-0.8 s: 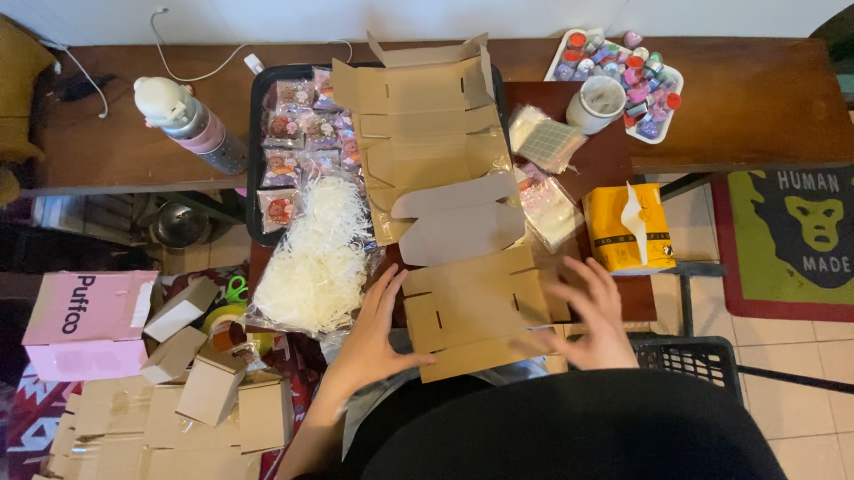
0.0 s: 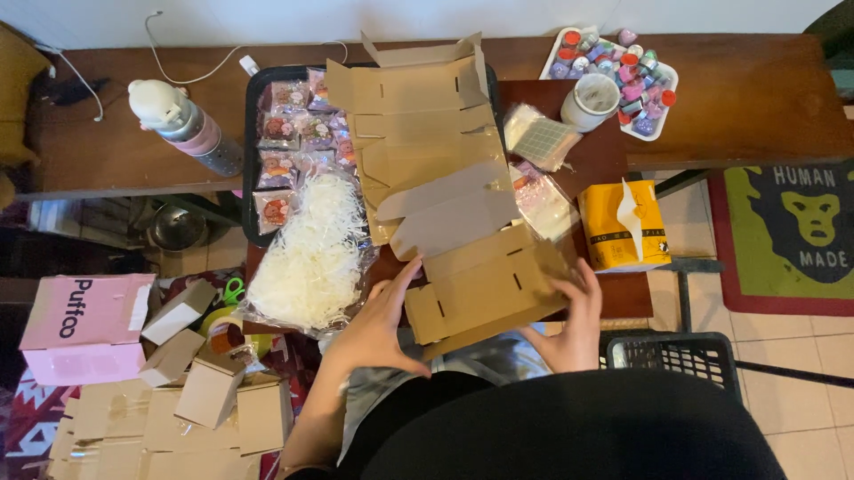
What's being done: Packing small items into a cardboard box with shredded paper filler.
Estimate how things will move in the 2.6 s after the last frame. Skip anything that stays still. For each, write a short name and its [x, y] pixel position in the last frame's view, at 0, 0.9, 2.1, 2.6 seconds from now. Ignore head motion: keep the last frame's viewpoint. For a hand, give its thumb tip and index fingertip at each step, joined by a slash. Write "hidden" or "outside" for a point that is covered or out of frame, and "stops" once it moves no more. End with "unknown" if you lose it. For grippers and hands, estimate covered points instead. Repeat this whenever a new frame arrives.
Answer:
small brown cardboard mailer box blank: [474, 267] [461, 256] [466, 248] [461, 248]
left hand: [430, 381]/[418, 262] [450, 336]/[413, 277] [420, 326]/[403, 283] [412, 313]/[415, 297]
right hand: [514, 324]/[558, 278] [502, 342]/[514, 286] [495, 329]/[497, 289] [490, 328]/[491, 291]

